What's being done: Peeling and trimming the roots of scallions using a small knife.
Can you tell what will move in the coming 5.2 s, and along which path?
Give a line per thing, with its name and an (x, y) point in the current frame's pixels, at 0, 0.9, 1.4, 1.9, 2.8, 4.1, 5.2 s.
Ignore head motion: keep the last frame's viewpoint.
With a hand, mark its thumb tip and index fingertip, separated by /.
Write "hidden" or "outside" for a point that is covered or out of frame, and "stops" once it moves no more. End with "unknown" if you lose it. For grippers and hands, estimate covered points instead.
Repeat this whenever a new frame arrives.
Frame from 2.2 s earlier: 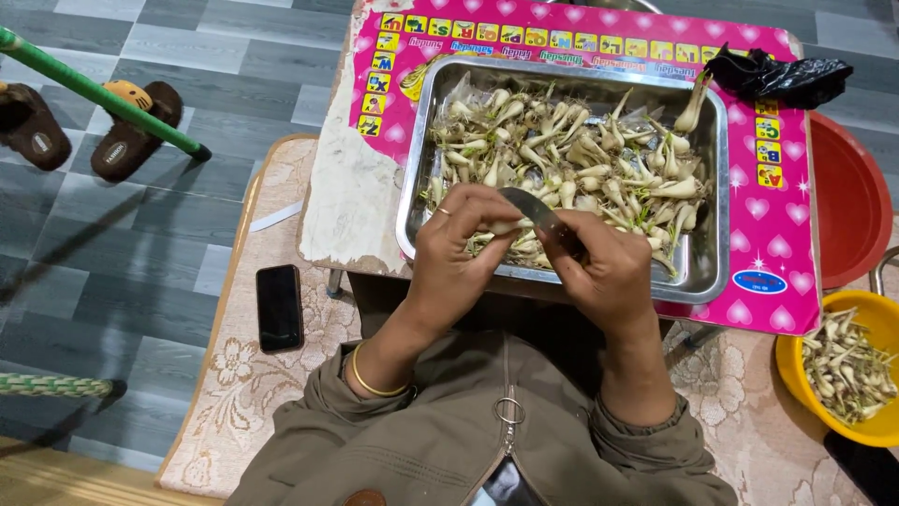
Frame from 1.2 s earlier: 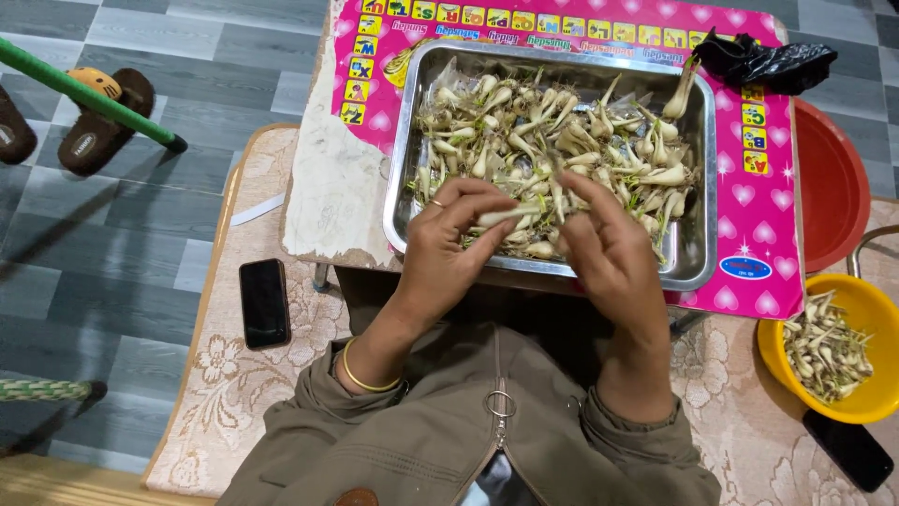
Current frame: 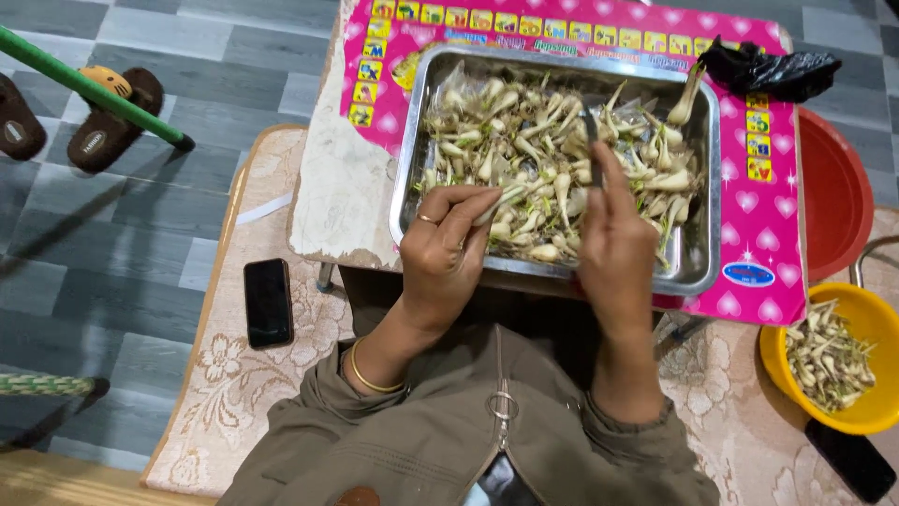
small yellow-handled knife: (596, 171) (615, 200) (562, 235) (553, 236) (587, 214) (526, 232) (540, 237)
white scallion bulb: (492, 209) (536, 204) (516, 203) (513, 198) (520, 211) (490, 209) (498, 211)
left hand: (491, 206)/(499, 188) (498, 195)/(524, 194) (501, 200)/(517, 187) (498, 199)/(507, 185) (516, 208)/(517, 194) (505, 207)/(505, 187) (504, 211)/(516, 192)
right hand: (595, 196)/(595, 151) (589, 193)/(577, 189) (564, 230)/(556, 169) (548, 231)/(541, 171) (547, 203)/(544, 195) (524, 243)/(515, 181) (545, 247)/(519, 190)

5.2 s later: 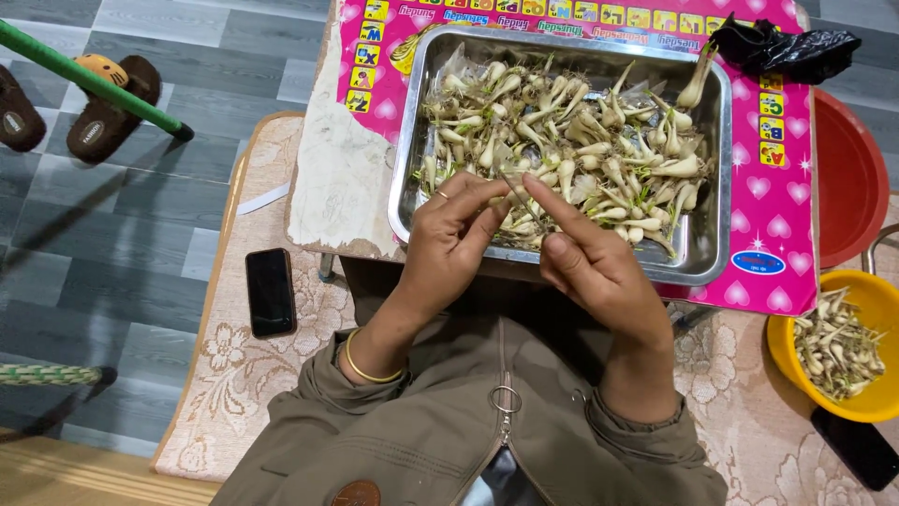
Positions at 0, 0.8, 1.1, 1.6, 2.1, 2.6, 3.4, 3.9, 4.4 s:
small yellow-handled knife: (542, 228) (550, 230) (568, 223) (558, 256) (572, 233) (793, 123) (484, 210) (479, 211) (461, 208)
white scallion bulb: (499, 201) (502, 202) (511, 215) (508, 232) (504, 221) (486, 209) (457, 188) (443, 182) (438, 168)
left hand: (505, 201)/(517, 182) (503, 206)/(522, 197) (498, 212)/(523, 220) (491, 212)/(515, 240) (492, 208)/(515, 235) (508, 182)/(525, 156) (454, 193)/(455, 178) (434, 191)/(436, 177) (428, 177)/(436, 156)
right hand: (547, 238)/(520, 179) (557, 246)/(528, 196) (584, 225)/(553, 180) (574, 248)/(523, 211) (588, 217)/(535, 176) (808, 124)/(794, 131) (491, 225)/(477, 158) (490, 207)/(453, 163) (476, 222)/(450, 160)

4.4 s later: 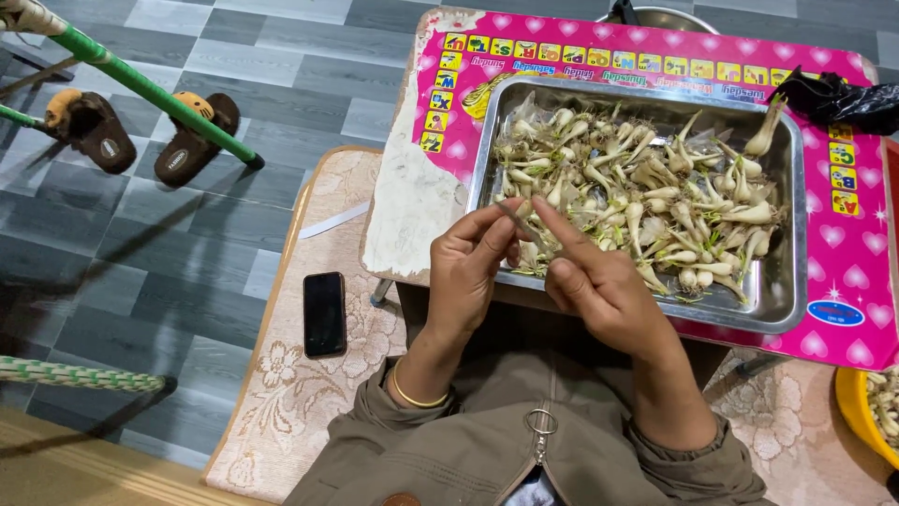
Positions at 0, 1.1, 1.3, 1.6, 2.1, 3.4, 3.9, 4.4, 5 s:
small yellow-handled knife: (545, 250) (592, 246) (613, 243) (657, 244) (588, 275) (604, 266) (597, 271) (603, 274) (646, 237)
white scallion bulb: (520, 211) (536, 224) (544, 224) (545, 218) (539, 223) (563, 232) (568, 233) (569, 238) (563, 226)
left hand: (511, 219)/(517, 199) (522, 226)/(535, 212) (535, 232)/(544, 216) (531, 219)/(552, 212) (524, 221)/(550, 216) (562, 236)/(573, 217) (577, 251)/(587, 221) (573, 249)/(587, 214) (566, 241)/(579, 202)
right hand: (560, 264)/(536, 205) (609, 241)/(576, 198) (624, 230)/(580, 215) (642, 229)/(647, 185) (604, 271)/(568, 212) (611, 275)/(581, 230) (602, 279)/(574, 225) (615, 283)/(579, 235) (659, 245)/(636, 194)

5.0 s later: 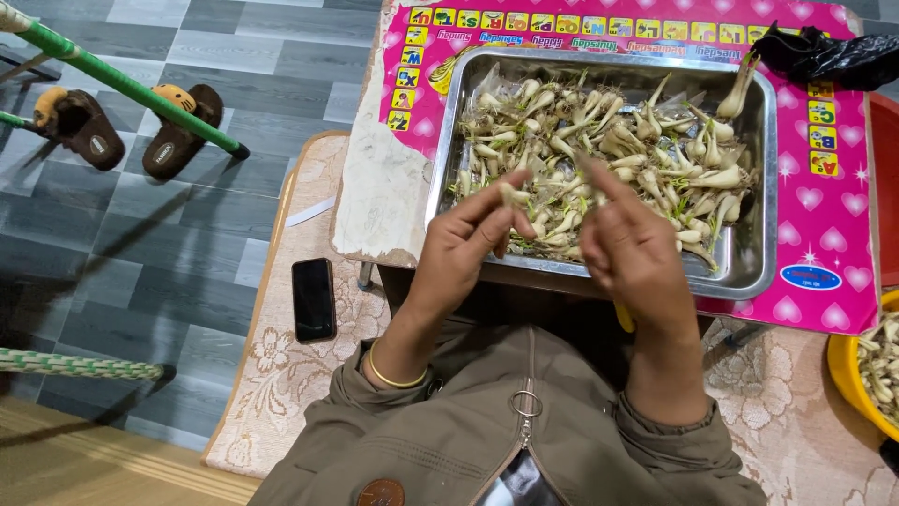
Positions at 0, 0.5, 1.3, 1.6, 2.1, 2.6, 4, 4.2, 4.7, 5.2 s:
small yellow-handled knife: (596, 204) (632, 222) (594, 220) outside (868, 291) (691, 221) (592, 178) (598, 153) (539, 184) (542, 183)
white scallion bulb: (511, 195) (479, 186) (533, 206) outside hidden hidden hidden hidden hidden hidden
small scallion bulb: hidden hidden hidden hidden hidden hidden (536, 143) (513, 129) (493, 117) (507, 161)
left hand: (513, 211)/(527, 171) (488, 192)/(496, 181) (546, 211)/(544, 203) (509, 184)/(513, 170) (469, 152)/(467, 153) (466, 186)/(469, 155) (535, 155)/(532, 132) (515, 136)/(508, 109) (492, 134)/(501, 112) (506, 163)/(517, 146)
right hand: (607, 210)/(585, 160) (592, 212)/(593, 233) (552, 224)/(546, 231) outside outside (656, 205)/(647, 231) (534, 174)/(551, 154) (569, 161)/(567, 164) (532, 188)/(535, 131) (545, 194)/(528, 133)

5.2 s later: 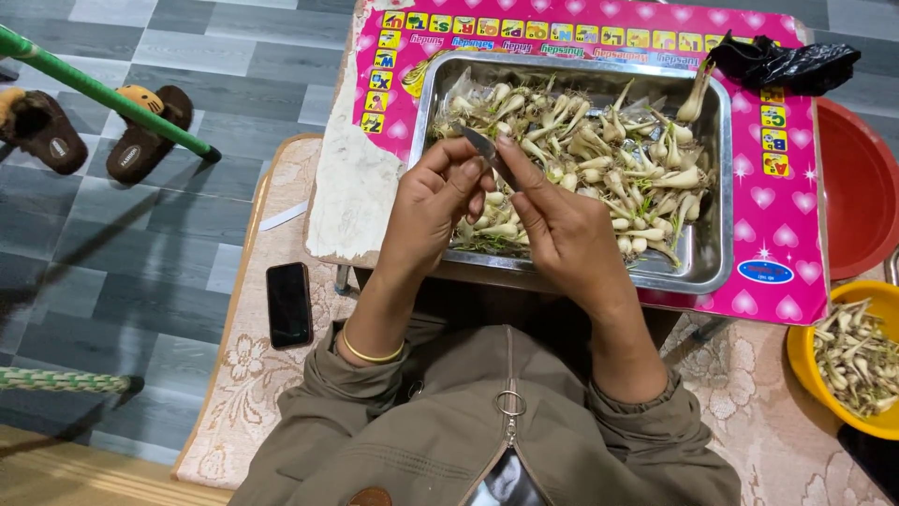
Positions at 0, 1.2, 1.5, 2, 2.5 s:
small yellow-handled knife: (510, 181) (552, 171) (562, 184) (536, 227) (561, 225)
small scallion bulb: (478, 160) (511, 183) (509, 183) (515, 187) (512, 191)
left hand: (477, 162)/(487, 146) (499, 189)/(516, 174) (497, 189)/(513, 174) (506, 195)/(518, 171) (503, 198)/(518, 176)
right hand: (513, 192)/(495, 132) (549, 183)/(549, 128) (563, 196)/(560, 185) (538, 243)/(534, 184) (560, 232)/(537, 176)

